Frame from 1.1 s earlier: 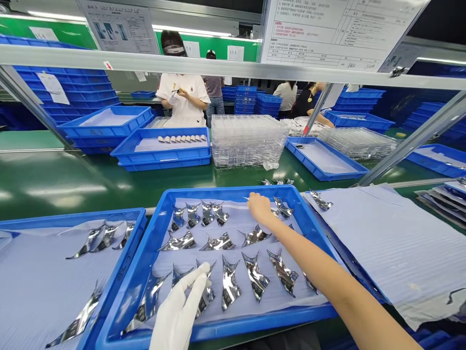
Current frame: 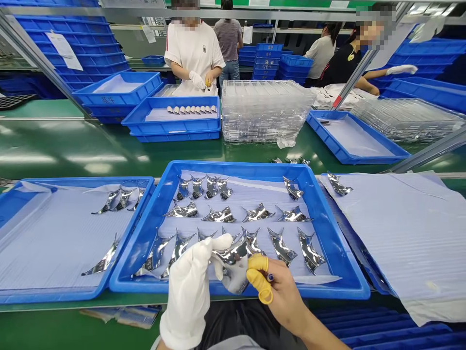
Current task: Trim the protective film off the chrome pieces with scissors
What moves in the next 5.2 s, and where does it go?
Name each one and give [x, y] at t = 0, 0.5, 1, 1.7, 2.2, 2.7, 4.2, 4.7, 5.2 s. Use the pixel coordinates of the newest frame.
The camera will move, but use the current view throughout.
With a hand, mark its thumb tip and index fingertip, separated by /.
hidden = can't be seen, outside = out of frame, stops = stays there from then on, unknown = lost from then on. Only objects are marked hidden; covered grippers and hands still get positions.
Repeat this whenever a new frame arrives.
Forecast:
curved chrome piece: [234, 262] [232, 293] [250, 262] [240, 275] [251, 272] [242, 291] [240, 294] [241, 291] [241, 280]
slim blue-tipped trimming tool: [270, 278] [269, 285] [276, 263] [267, 323] [271, 293] [278, 288] [274, 276] [274, 268] [275, 278]
left hand: [203, 244]/[218, 237] [232, 250]/[231, 253] [234, 256]/[222, 230] [213, 264]/[218, 257] [233, 286]/[241, 278] [218, 245]/[214, 246] unknown
right hand: [247, 268]/[252, 290] [244, 290]/[253, 302] [250, 265]/[257, 273] [261, 288]/[244, 293] [251, 280]/[249, 297] [247, 290]/[251, 299] [240, 279]/[250, 282] [238, 258]/[247, 271] [240, 284]/[246, 287]

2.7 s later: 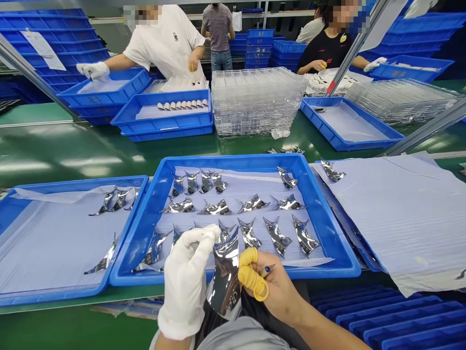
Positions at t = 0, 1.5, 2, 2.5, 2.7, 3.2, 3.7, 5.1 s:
curved chrome piece: [226, 272] [222, 274] [224, 272] [224, 263] [226, 264] [228, 253] [228, 253] [234, 171]
slim blue-tipped trimming tool: [267, 269] [263, 259] [263, 251] [265, 261] [268, 265] [265, 286] [253, 303] hidden
right hand: [236, 273]/[243, 282] [229, 263]/[241, 267] [227, 245]/[239, 257] [230, 268]/[238, 272] [236, 267]/[241, 273] [237, 267]/[235, 277] [244, 268]/[231, 262] [234, 181]/[237, 182]

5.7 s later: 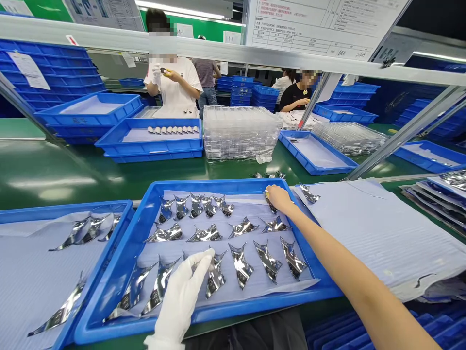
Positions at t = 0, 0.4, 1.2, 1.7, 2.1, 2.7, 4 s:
curved chrome piece: [272, 203] [245, 276] [229, 288] [225, 296] [227, 267] [229, 279] [226, 299]
slim blue-tipped trimming tool: hidden [262, 255] [258, 284] [257, 291] [256, 292] [253, 311] [258, 286]
left hand: [204, 261]/[209, 252] [231, 263]/[232, 244] [194, 258]/[208, 247] [205, 258]/[212, 261] [227, 271]/[207, 245] [204, 280]/[206, 275] [214, 255]/[208, 256]
right hand: [261, 193]/[263, 189] [242, 252]/[237, 256] [236, 288]/[245, 304] [237, 301]/[246, 315] [236, 284]/[231, 296] [244, 291]/[229, 303] [233, 287]/[237, 303]

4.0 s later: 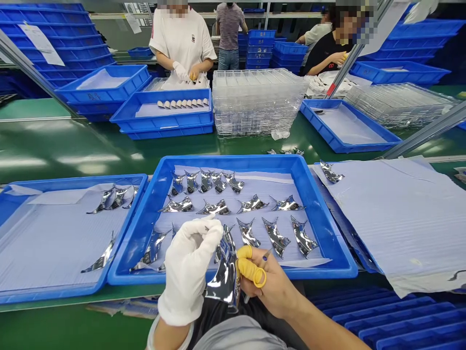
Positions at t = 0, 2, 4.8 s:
curved chrome piece: [225, 272] [227, 264] [252, 183]
curved chrome piece: [178, 205] [178, 205] [200, 214]
slim blue-tipped trimming tool: [263, 262] [268, 263] [286, 257]
left hand: [218, 228]/[212, 229] [225, 223]/[227, 225] [195, 207]/[192, 211]
right hand: [236, 260]/[240, 274] [229, 266]/[242, 271] [259, 237]/[257, 245]

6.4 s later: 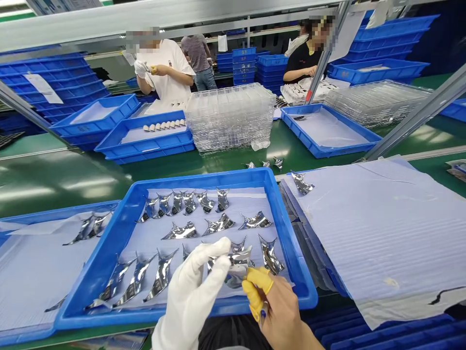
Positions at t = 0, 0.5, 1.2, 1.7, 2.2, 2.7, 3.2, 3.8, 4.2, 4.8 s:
curved chrome piece: [236, 265] [192, 264] [152, 278] [170, 277] [155, 275] [156, 274] [150, 270] [168, 257] [167, 260] [155, 282]
slim blue-tipped trimming tool: [263, 313] [229, 283] [190, 272] [190, 317] [149, 348] [152, 345] [158, 318] [192, 289] [190, 303] [191, 283]
left hand: [222, 260]/[223, 246] [150, 262]/[174, 252] [145, 235]/[163, 238] [162, 259]/[170, 247] [154, 274]/[149, 250] [133, 266]/[151, 258] [128, 272]/[121, 259] [141, 271]/[138, 261] [145, 254]/[141, 247] [151, 242]/[156, 240]
right hand: [253, 284]/[243, 278] [209, 267]/[206, 280] [155, 275]/[171, 290] [177, 290]/[171, 305] [159, 304]/[155, 289] [166, 303]/[157, 288] [172, 287]/[157, 280] [186, 271]/[169, 278] [193, 281]/[168, 284] [155, 280]/[174, 292]

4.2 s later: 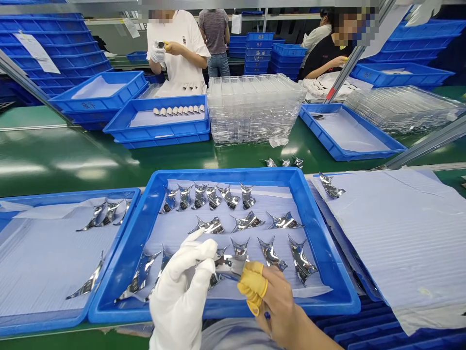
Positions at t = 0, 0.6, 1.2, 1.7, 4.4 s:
curved chrome piece: [232, 266] [225, 291] [227, 287] [225, 289] [225, 292]
slim blue-tipped trimming tool: [267, 315] [273, 297] [273, 288] [270, 284] [272, 299]
left hand: [207, 259]/[206, 252] [208, 245]/[207, 241] [221, 260]/[211, 237] [216, 249]/[210, 242] unknown
right hand: [258, 289]/[238, 293] [239, 293]/[245, 302] [240, 290]/[245, 294] [238, 284]/[242, 290] [233, 302]/[241, 301]

